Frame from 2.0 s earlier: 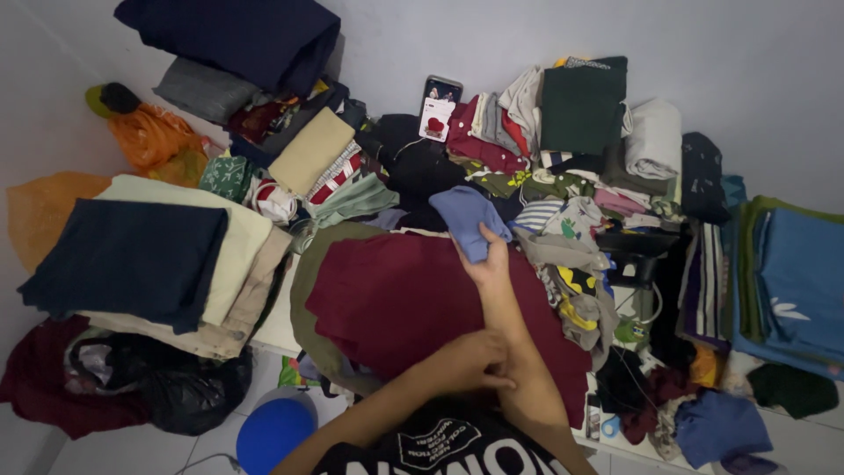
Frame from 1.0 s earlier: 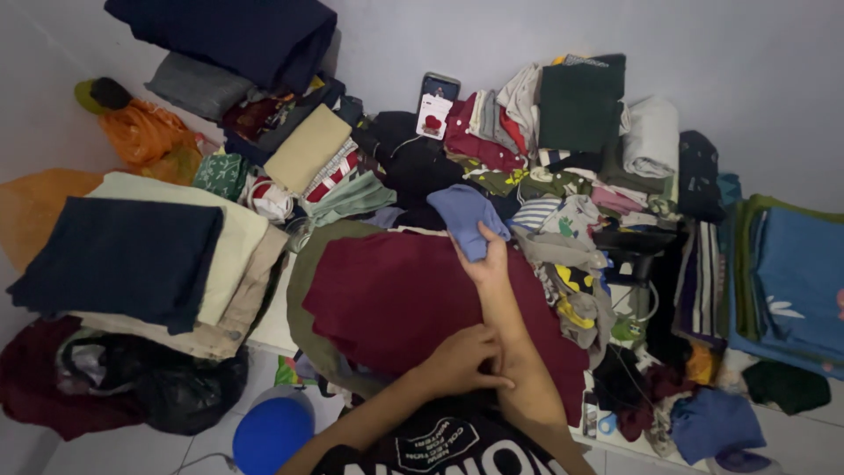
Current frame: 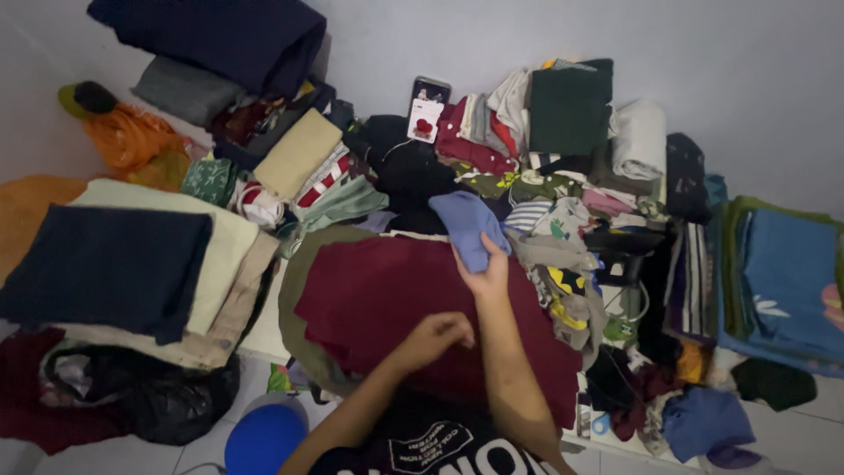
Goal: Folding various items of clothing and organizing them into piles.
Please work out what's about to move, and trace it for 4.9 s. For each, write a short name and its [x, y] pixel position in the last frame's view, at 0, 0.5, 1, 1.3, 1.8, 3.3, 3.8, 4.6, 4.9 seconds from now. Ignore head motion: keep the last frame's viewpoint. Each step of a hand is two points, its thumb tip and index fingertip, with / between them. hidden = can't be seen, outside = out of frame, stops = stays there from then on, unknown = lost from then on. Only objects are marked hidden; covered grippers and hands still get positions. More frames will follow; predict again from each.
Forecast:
light blue folded garment: [470, 226] [548, 262] [704, 129] [652, 139] [653, 126] stops
dark green folded garment: [570, 111] [570, 111] [570, 111] [570, 111] [570, 111] [573, 111] [574, 108] [570, 94] [578, 83]
yellow and striped folded clothes: [558, 117] [558, 117] [558, 117] [558, 117] [558, 117] [560, 119] [562, 117] [560, 112] [566, 101]
left hand: [466, 328]/[469, 338] [432, 300]/[447, 314] [436, 306]/[453, 312] [437, 300]/[458, 306] [441, 295]/[463, 306] [441, 291]/[465, 300] [446, 288]/[470, 296] [442, 286]/[465, 295] [440, 285]/[465, 291]
right hand: [482, 233]/[472, 222] [571, 285]/[565, 275] [723, 167]/[715, 153] [659, 169]/[658, 163] [668, 159]/[724, 149] [582, 129]/[576, 133] [596, 119]/[580, 130] [581, 105]/[575, 100] [590, 96]/[578, 91]

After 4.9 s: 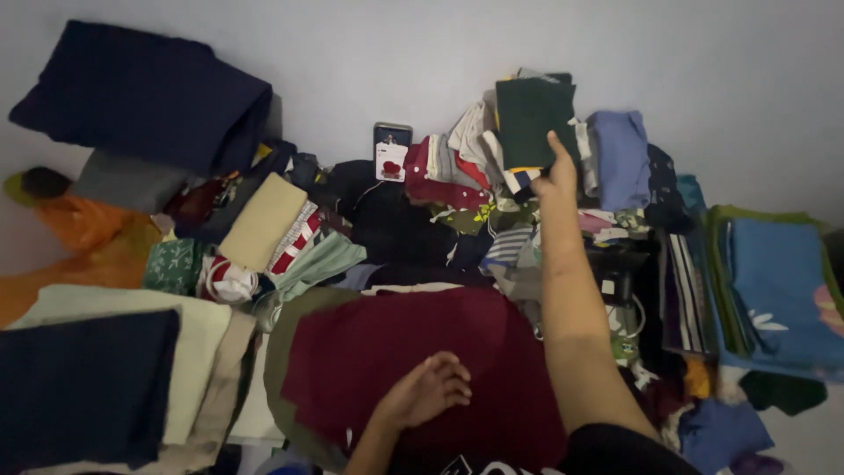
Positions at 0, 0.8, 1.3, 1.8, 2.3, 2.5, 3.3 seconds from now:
dark green folded garment: [535, 123] [423, 351] [432, 351] [418, 360] [420, 356] [419, 350] [549, 261]
yellow and striped folded clothes: [526, 140] [433, 341] [440, 347] [429, 357] [431, 356] [425, 362] [432, 355]
left hand: [428, 358]/[455, 359] [394, 343]/[431, 330] [390, 341]/[430, 330] [393, 343]/[432, 334] [401, 342]/[436, 333] [401, 343]/[434, 333] [407, 349]/[438, 338]
right hand: [550, 130]/[537, 123] [458, 358]/[448, 340] [457, 379]/[504, 342] [418, 434]/[398, 361] [421, 426]/[401, 359] [436, 406]/[410, 352] [558, 278]/[566, 252]

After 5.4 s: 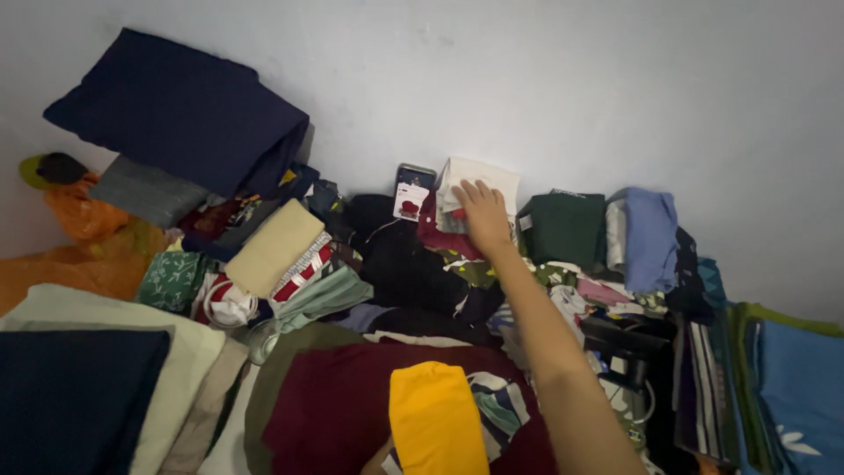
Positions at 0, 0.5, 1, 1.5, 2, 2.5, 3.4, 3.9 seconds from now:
light blue folded garment: [650, 239] [650, 239] [650, 239] [650, 239] [650, 239] [650, 239] [659, 256] [674, 227]
red and white folded clothes: [477, 191] [524, 194] [525, 345] [490, 363] [494, 373] [490, 381] [511, 399] [491, 377]
gray folded garment: [451, 215] [451, 215] [451, 215] [451, 215] [488, 210] [531, 173] [676, 253] [705, 206]
right hand: [469, 209]/[455, 185] [528, 206]/[537, 179] [544, 340]/[527, 317] [517, 362]/[497, 351] [521, 377]/[500, 364] [514, 382]/[492, 372] [511, 373]/[488, 356] [512, 369]/[490, 354]

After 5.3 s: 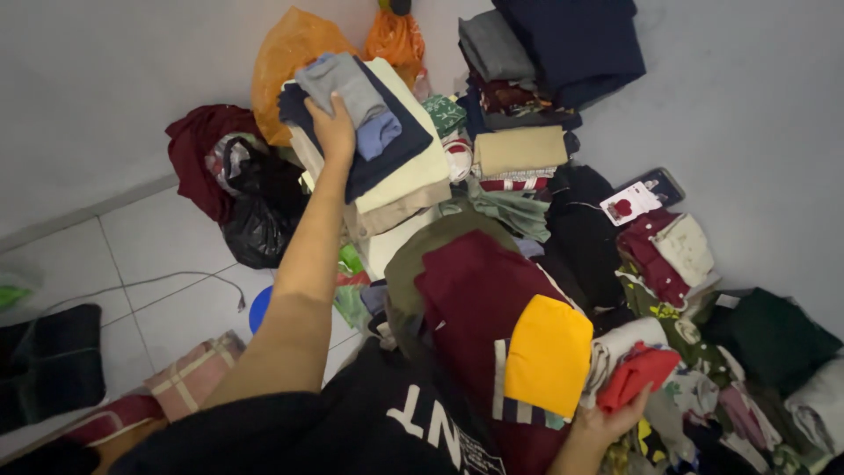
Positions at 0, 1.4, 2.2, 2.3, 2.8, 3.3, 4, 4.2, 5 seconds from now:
red and white folded clothes: [630, 367] [635, 370] [622, 364] [622, 362] [645, 396] [654, 405] [641, 398] [633, 396] [643, 389]
gray folded garment: [340, 90] [347, 99] [381, 117] stops
left hand: [335, 89]/[310, 87] [366, 97]/[354, 73] [542, 307]/[558, 290] [539, 341]/[564, 325] [532, 338]/[557, 325] stops
right hand: [654, 381]/[646, 353] [657, 386]/[650, 358] [648, 386]/[641, 366] [648, 386]/[641, 364] [642, 395]/[644, 374] [646, 390]/[645, 376] [648, 386]/[648, 361] [640, 386]/[641, 362] [671, 399]/[671, 368]

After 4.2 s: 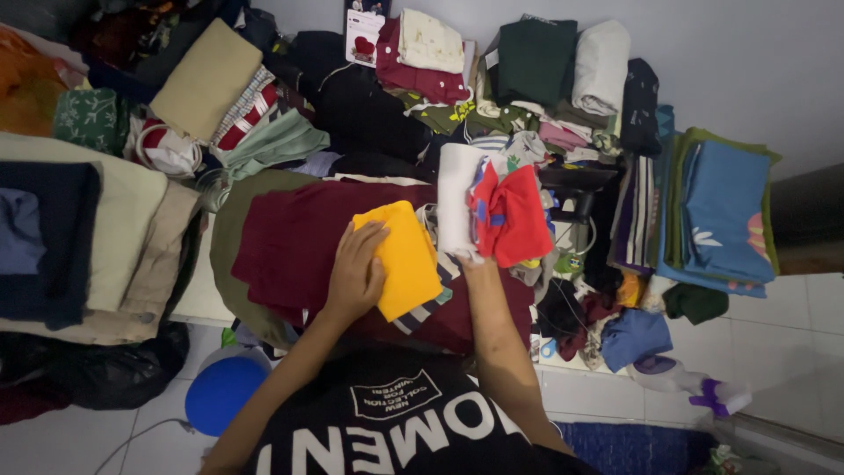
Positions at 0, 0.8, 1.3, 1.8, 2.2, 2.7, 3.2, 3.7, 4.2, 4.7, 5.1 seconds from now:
red and white folded clothes: [491, 208] [484, 206] [480, 208] [466, 206] stops

